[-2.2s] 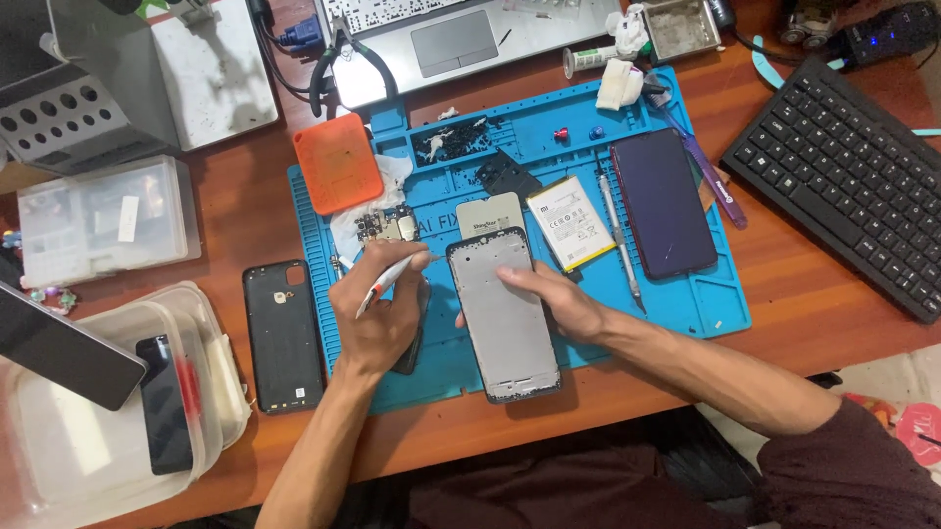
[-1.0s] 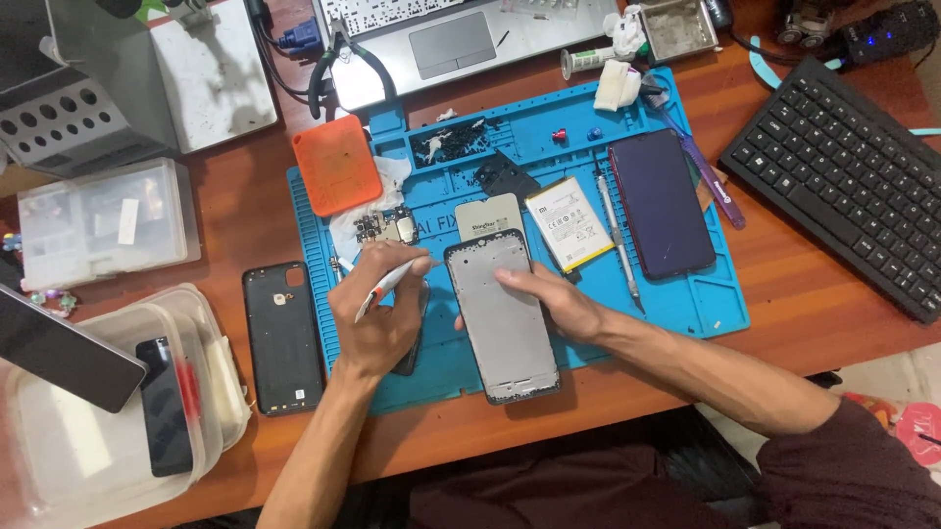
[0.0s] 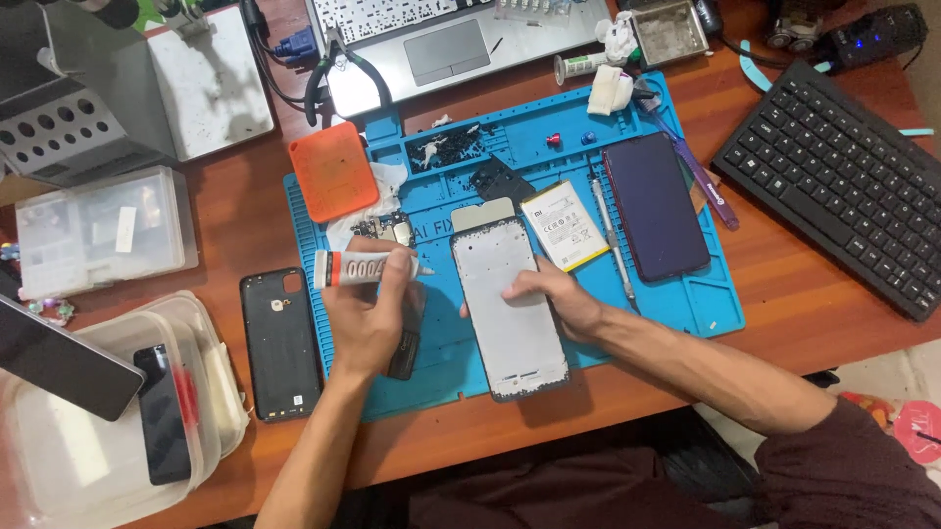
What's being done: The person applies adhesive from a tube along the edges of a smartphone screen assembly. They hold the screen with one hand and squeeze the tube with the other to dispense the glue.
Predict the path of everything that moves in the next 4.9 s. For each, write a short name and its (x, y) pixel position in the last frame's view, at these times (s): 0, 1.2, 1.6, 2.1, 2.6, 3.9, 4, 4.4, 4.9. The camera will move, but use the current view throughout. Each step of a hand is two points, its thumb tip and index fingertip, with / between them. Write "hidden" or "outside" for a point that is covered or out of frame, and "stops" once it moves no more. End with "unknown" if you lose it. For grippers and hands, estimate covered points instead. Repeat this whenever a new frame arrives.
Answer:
white and red B-7000 glue tube: (366, 267) (391, 276) (389, 284) (392, 291) (397, 279) (392, 262) (392, 262) (396, 265) (403, 265)
left hand: (402, 251)/(415, 255) (343, 248)/(416, 261) (362, 248)/(412, 263) (363, 242)/(415, 276) (366, 235)/(411, 261) (385, 244)/(436, 263) (377, 245)/(436, 265) (385, 247)/(437, 271) (411, 248)/(443, 266)

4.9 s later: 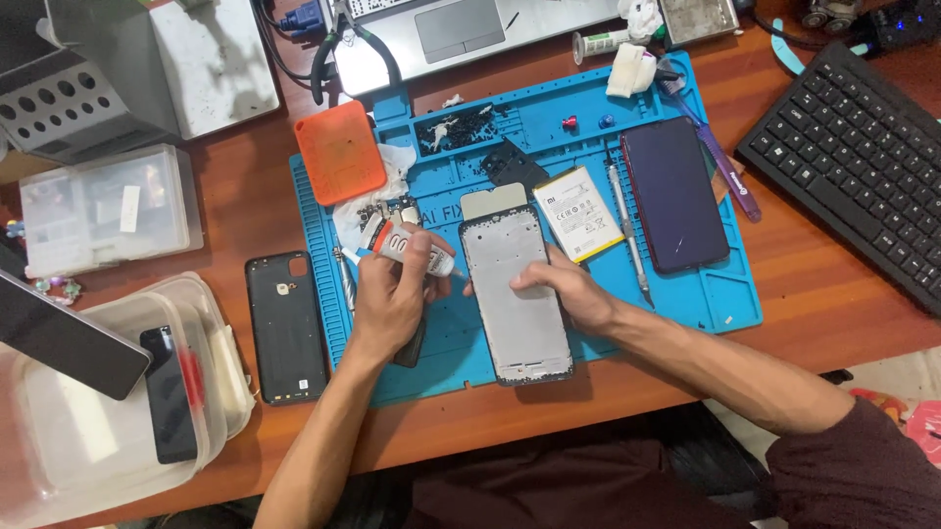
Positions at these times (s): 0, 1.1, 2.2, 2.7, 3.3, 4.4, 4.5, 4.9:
white and red B-7000 glue tube: (412, 251) (409, 255) (408, 254) (396, 247) (377, 230) (579, 212) (601, 218) (652, 226)
silver phone screen frame with black edges: (516, 295) (515, 295) (516, 294) (514, 295) (485, 299) (494, 301) stops
left hand: (420, 234)/(453, 253) (414, 241)/(448, 254) (413, 239)/(448, 250) (396, 229)/(438, 240) (357, 209)/(416, 225) (577, 199)/(615, 221) (599, 202)/(636, 227) (665, 213)/(690, 242)
right hand: (494, 283)/(486, 248) (499, 282)/(494, 248) (497, 282)/(489, 248) (480, 283)/(474, 256) (494, 272)/(504, 218) (764, 264)/(782, 220) (780, 258)/(807, 220) (825, 250)/(875, 213)

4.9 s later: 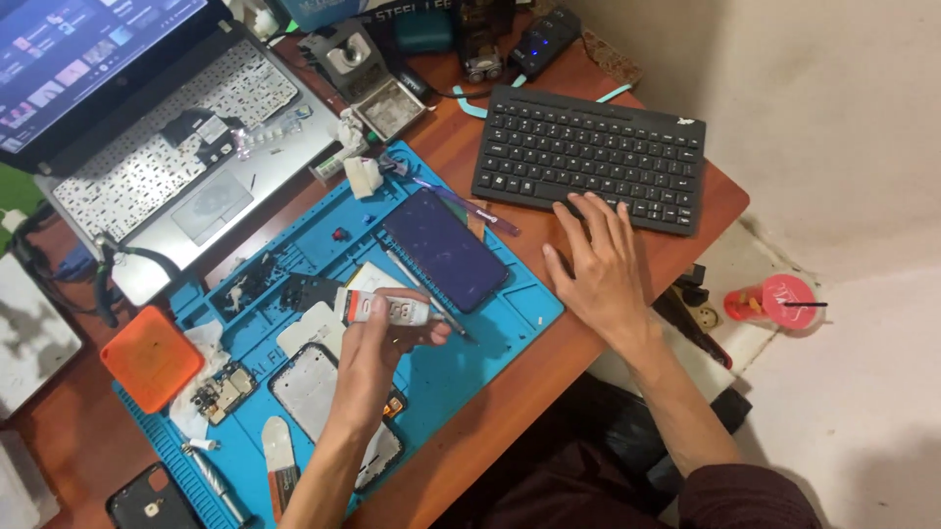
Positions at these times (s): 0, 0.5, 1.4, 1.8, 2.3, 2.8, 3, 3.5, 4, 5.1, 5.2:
white and red B-7000 glue tube: (385, 310) (311, 349) (262, 387) (228, 409) (181, 420) (153, 420) (169, 417) stops
left hand: (379, 300)/(433, 300) (295, 344)/(359, 331) (244, 383)/(310, 363) (198, 410)/(265, 383) (161, 421)/(223, 392) (136, 418)/(204, 391) (147, 417)/(213, 384) (156, 410)/(217, 386) stops
right hand: (548, 246)/(556, 206) (500, 256)/(498, 208) (426, 294)/(413, 248) (294, 335)/(260, 295) (221, 272)/(200, 224) (203, 263)/(177, 213) (201, 256)/(189, 207) (206, 252)/(201, 206) (210, 247)/(192, 192) stops

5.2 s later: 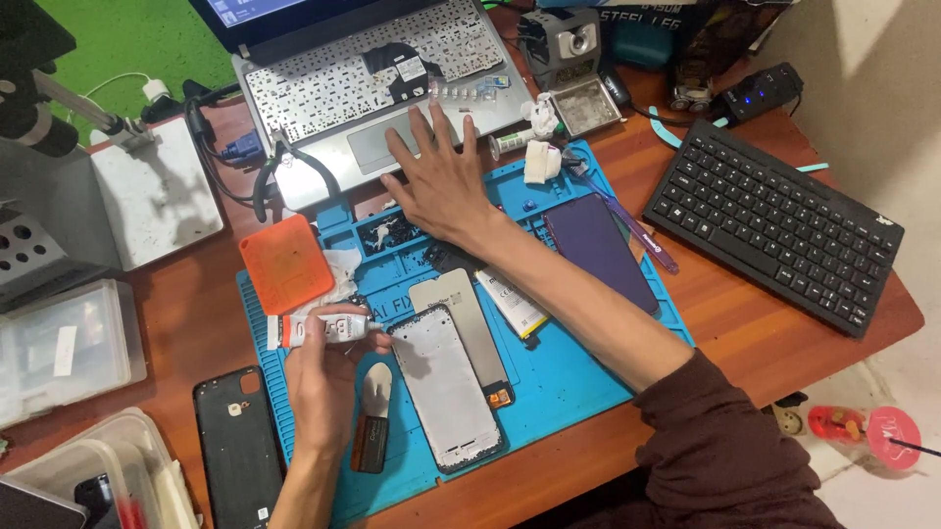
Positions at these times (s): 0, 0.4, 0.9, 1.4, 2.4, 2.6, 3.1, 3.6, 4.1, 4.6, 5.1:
white and red B-7000 glue tube: (322, 329) (321, 328) (321, 329) (318, 330) (336, 350) (335, 360) (330, 359) (333, 365) (322, 367) (329, 365) (341, 357)
silver phone screen frame with black edges: (445, 388) (445, 388) (445, 388) (445, 388) (445, 388) (445, 388) (445, 388) (439, 385) (448, 370) (453, 355) (461, 323)
left hand: (314, 320)/(364, 318) (311, 319)/(363, 317) (313, 320)/(364, 318) (309, 321)/(361, 319) (320, 343)/(383, 338) (318, 347)/(380, 344) (315, 345)/(375, 347) (315, 347)/(380, 366) (306, 353)/(373, 357) (319, 355)/(374, 362) (360, 345)/(384, 344)
right hand: (383, 178)/(388, 128) (384, 177)/(392, 131) (383, 177)/(382, 118) (397, 240)/(393, 193) (447, 363)/(433, 340) (446, 373)/(433, 351) (456, 361)/(455, 335) (457, 382)/(440, 342) (457, 391)/(442, 302) (449, 375)/(450, 337) (454, 359)/(448, 294)

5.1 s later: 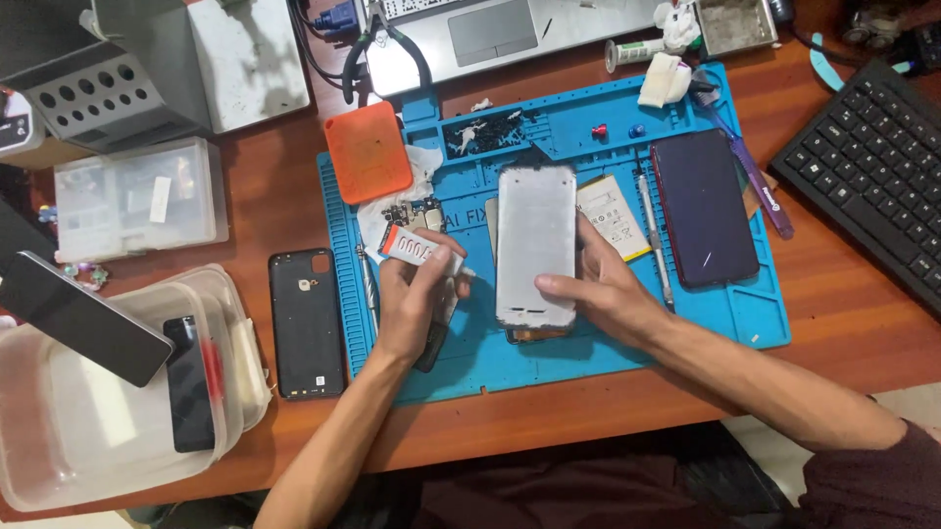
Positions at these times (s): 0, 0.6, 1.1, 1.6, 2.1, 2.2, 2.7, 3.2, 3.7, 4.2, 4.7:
white and red B-7000 glue tube: (421, 253) (447, 267) (454, 278) (465, 287) (470, 291) (472, 291) (470, 292) (469, 294) (466, 301) (468, 309) (458, 302)
silver phone screen frame with black edges: (537, 247) (537, 244) (541, 241) (540, 240) (540, 241) (540, 240) (541, 240) (542, 240) (547, 233) stops
left hand: (443, 244)/(463, 249) (483, 263)/(491, 272) (491, 276)/(496, 296) (500, 288)/(502, 304) (504, 293)/(508, 308) (505, 293)/(510, 309) (502, 294)/(507, 308) (505, 298)/(507, 308) (500, 294)/(509, 306) (507, 299)/(514, 310) (500, 293)/(506, 304)

